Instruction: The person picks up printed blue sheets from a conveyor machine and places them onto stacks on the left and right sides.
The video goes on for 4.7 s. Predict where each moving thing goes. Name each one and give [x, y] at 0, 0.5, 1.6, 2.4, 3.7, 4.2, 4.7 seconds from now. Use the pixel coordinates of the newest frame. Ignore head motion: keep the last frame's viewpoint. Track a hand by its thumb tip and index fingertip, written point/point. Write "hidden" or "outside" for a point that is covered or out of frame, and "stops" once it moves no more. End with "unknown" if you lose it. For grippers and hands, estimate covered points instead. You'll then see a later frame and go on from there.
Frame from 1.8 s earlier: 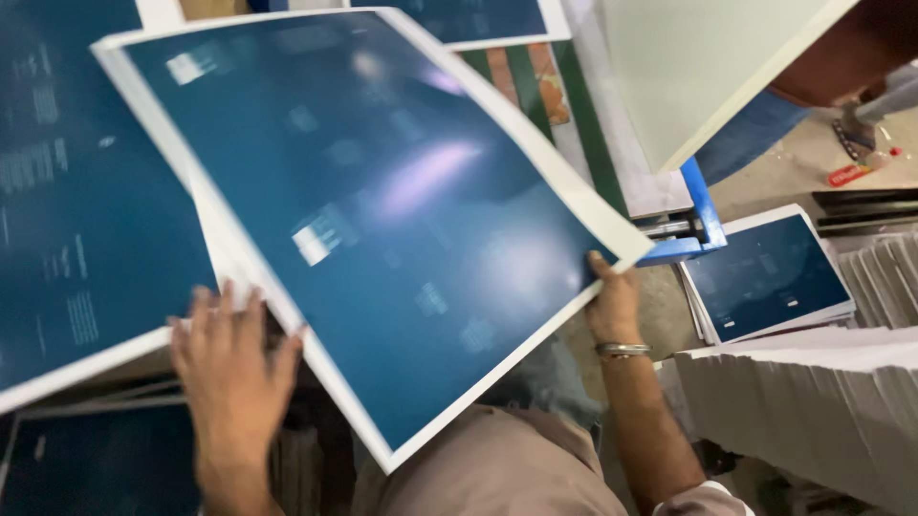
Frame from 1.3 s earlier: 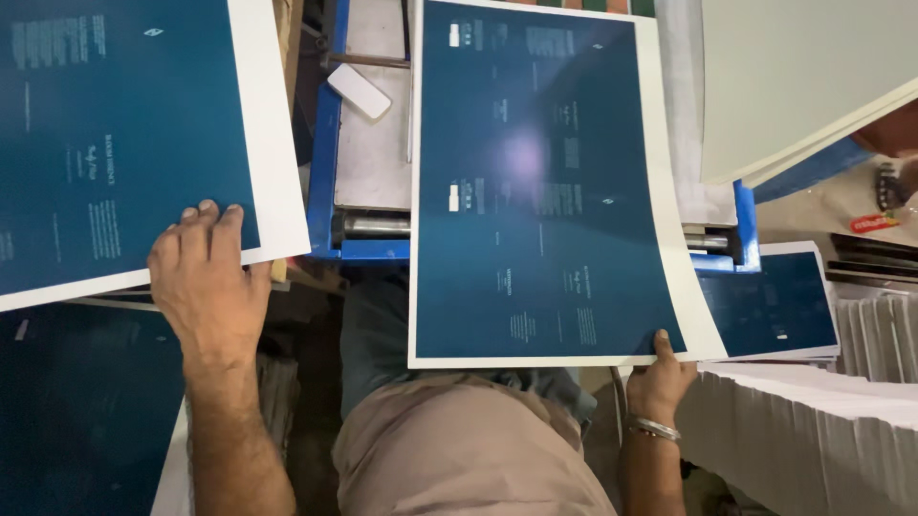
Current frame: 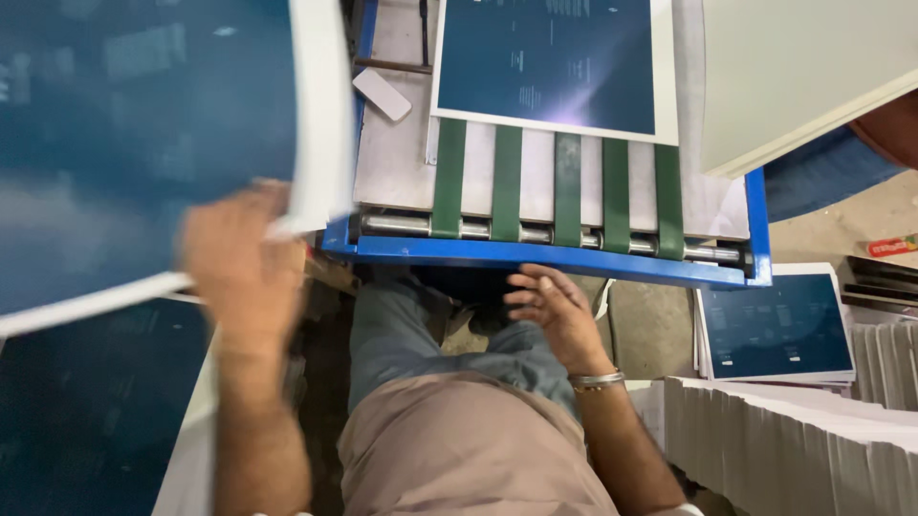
blue printed sheet: [158, 136] [383, 161] [549, 124] [478, 58] [478, 58] [478, 58] hidden
blue printed sheet: hidden [91, 136] [91, 136] [32, 160] [531, 187] [554, 189] [567, 107]
left hand: [286, 229]/[278, 195] [405, 288]/[374, 232] [295, 237]/[274, 214] [251, 232]/[236, 188] [326, 225]/[328, 188] [293, 248]/[280, 205] [292, 234]/[284, 208]
right hand: [545, 280]/[524, 269] [602, 252]/[611, 230] [685, 257]/[691, 242] [578, 290]/[565, 280] [695, 333]/[700, 320] [714, 340]/[718, 326] [692, 231]/[697, 220]

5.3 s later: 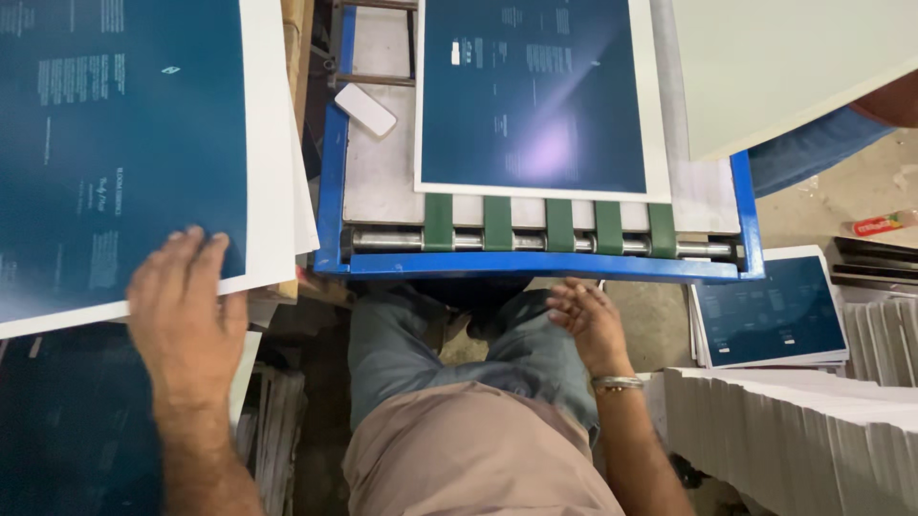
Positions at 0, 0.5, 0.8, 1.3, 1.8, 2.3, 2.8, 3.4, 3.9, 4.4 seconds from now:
blue printed sheet: [129, 158] [167, 189] [344, 160] [544, 167] [539, 175] [533, 120] [534, 68] [534, 68] outside outside
blue printed sheet: hidden hidden [111, 170] [111, 170] [111, 170] [111, 170] [95, 156] [121, 145] [100, 78] [151, 106]
left hand: [245, 281]/[229, 239] [368, 280]/[358, 242] [454, 322]/[435, 264] [277, 268]/[249, 232] [259, 270]/[244, 244] [263, 270]/[245, 242] [248, 273]/[230, 235] [251, 264]/[235, 232] [266, 300]/[240, 274] [249, 327]/[223, 294]
right hand: [584, 287]/[569, 281] [488, 304]/[466, 284] [542, 254]/[541, 241] [678, 298]/[686, 285] [668, 307]/[679, 295] [624, 261]/[611, 257] [585, 288]/[570, 283] [548, 218]/[564, 185] [496, 57]/[527, 27] [495, 126]/[489, 115]

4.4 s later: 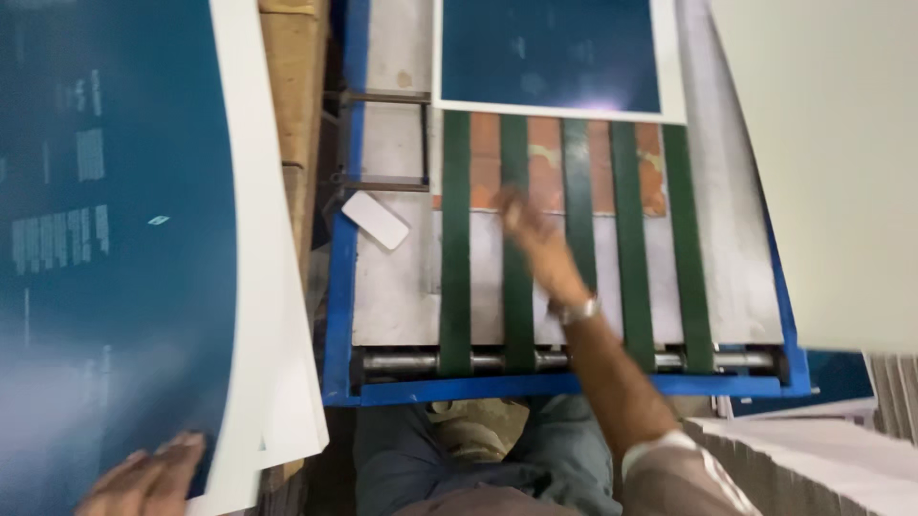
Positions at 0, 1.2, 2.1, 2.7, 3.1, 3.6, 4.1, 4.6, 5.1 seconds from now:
blue printed sheet: [115, 251] [557, 143] [583, 114] [583, 114] [583, 114] hidden hidden hidden hidden
blue printed sheet: hidden [100, 269] [171, 316] [524, 243] [570, 302] [568, 267] [495, 422] stops
blue printed sheet: hidden hidden hidden [110, 315] [110, 315] [110, 315] [20, 367] outside [456, 224]
left hand: [235, 469]/[206, 430] [274, 410]/[239, 383] [386, 387]/[380, 358] [311, 378]/[254, 333] [292, 360]/[260, 328] [292, 369]/[267, 339] [248, 384]/[236, 344] [233, 388]/[221, 358] [379, 388]/[330, 336]
right hand: [512, 220]/[505, 199] [680, 261]/[689, 253] [534, 391]/[506, 365] [663, 325]/[670, 314] [690, 389]/[703, 376] [684, 301]/[690, 285] [586, 335]/[572, 325] [496, 369]/[473, 354] [616, 317]/[629, 295]

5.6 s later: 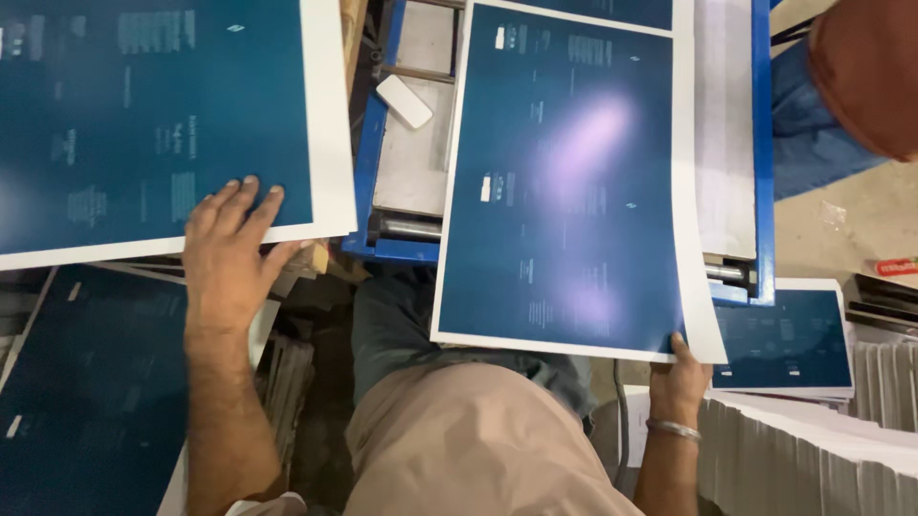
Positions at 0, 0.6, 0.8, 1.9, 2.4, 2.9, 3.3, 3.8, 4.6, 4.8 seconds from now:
blue printed sheet: [571, 183] [574, 157] [572, 139] [508, 41] [508, 41] [508, 41] [508, 41] hidden hidden hidden
blue printed sheet: [158, 115] [158, 115] [154, 124] [588, 212] [578, 220] [560, 220] [566, 198] [569, 127] [525, 85] [525, 85]
blue printed sheet: hidden hidden hidden hidden [170, 122] [170, 122] [170, 122] [170, 122] [111, 193] [111, 197]
left hand: [299, 243]/[275, 190] [287, 249]/[261, 207] [263, 233]/[249, 211] [596, 409]/[605, 381] [592, 422]/[602, 396] [590, 421]/[599, 392] [569, 422]/[579, 389] [533, 418]/[546, 375] [291, 239]/[267, 206] [291, 222]/[287, 220]
right hand: [676, 337]/[691, 319] [685, 302]/[704, 287] [679, 269]/[685, 257] [636, 360]/[635, 346] [619, 379]/[613, 380] [630, 383]/[628, 374] [663, 349]/[662, 333] [690, 258]/[678, 246] [649, 272]/[640, 267] [584, 262]/[570, 248]

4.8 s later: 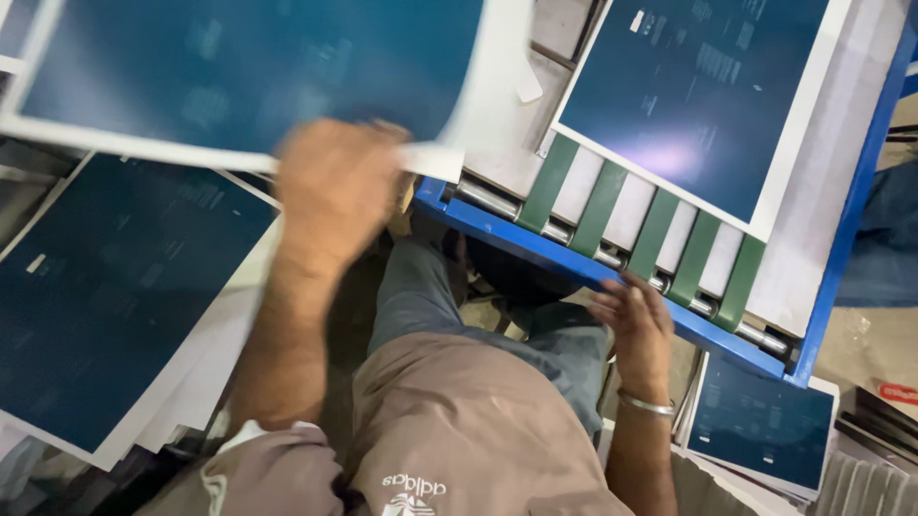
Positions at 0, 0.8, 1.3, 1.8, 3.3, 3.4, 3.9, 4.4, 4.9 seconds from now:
blue printed sheet: [258, 64] [630, 159] [657, 209] [665, 174] [772, 85] [772, 85] [772, 85] hidden hidden
blue printed sheet: hidden [319, 24] [319, 24] [319, 24] [454, 87] [499, 107] [677, 165] [644, 195] [655, 138]
left hand: [397, 152]/[397, 148] [406, 184]/[382, 125] [376, 172]/[370, 142] [363, 173]/[371, 147] [541, 306]/[555, 249] [516, 291]/[519, 231] [393, 182]/[381, 129] [383, 161]/[377, 130] [377, 177]/[382, 135]
right hand: [636, 291]/[624, 273] [727, 296]/[750, 286] [701, 375]/[724, 367] [729, 311]/[742, 306] [584, 266]/[582, 247] [632, 262]/[634, 250] [745, 332]/[761, 321] [708, 379]/[726, 369] [695, 293]/[687, 287]

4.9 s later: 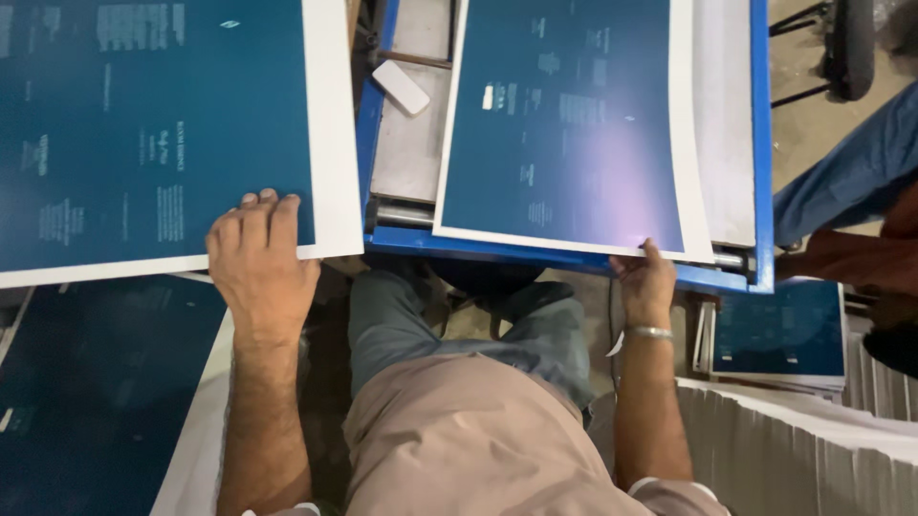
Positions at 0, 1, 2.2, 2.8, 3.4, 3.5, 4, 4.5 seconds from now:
blue printed sheet: [567, 107] [624, 39] hidden hidden hidden hidden hidden hidden
blue printed sheet: [158, 129] [366, 164] [632, 167] [824, 76] stops
blue printed sheet: hidden [283, 64] [283, 64] [283, 64] [283, 64] [283, 64] [386, 86] [487, 137]
left hand: [306, 236]/[294, 198] [413, 268]/[380, 211] [296, 211]/[288, 189] [279, 200]/[277, 185] [285, 205]/[268, 175] [286, 202]/[269, 172] [458, 256]/[458, 229] [499, 387]/[500, 367]
right hand: [653, 238]/[646, 234] [607, 230]/[613, 206] [703, 313]/[717, 301] [621, 282]/[610, 277] [552, 313]/[541, 308] [553, 310]/[541, 304] [523, 280]/[497, 261] [658, 264]/[673, 251]

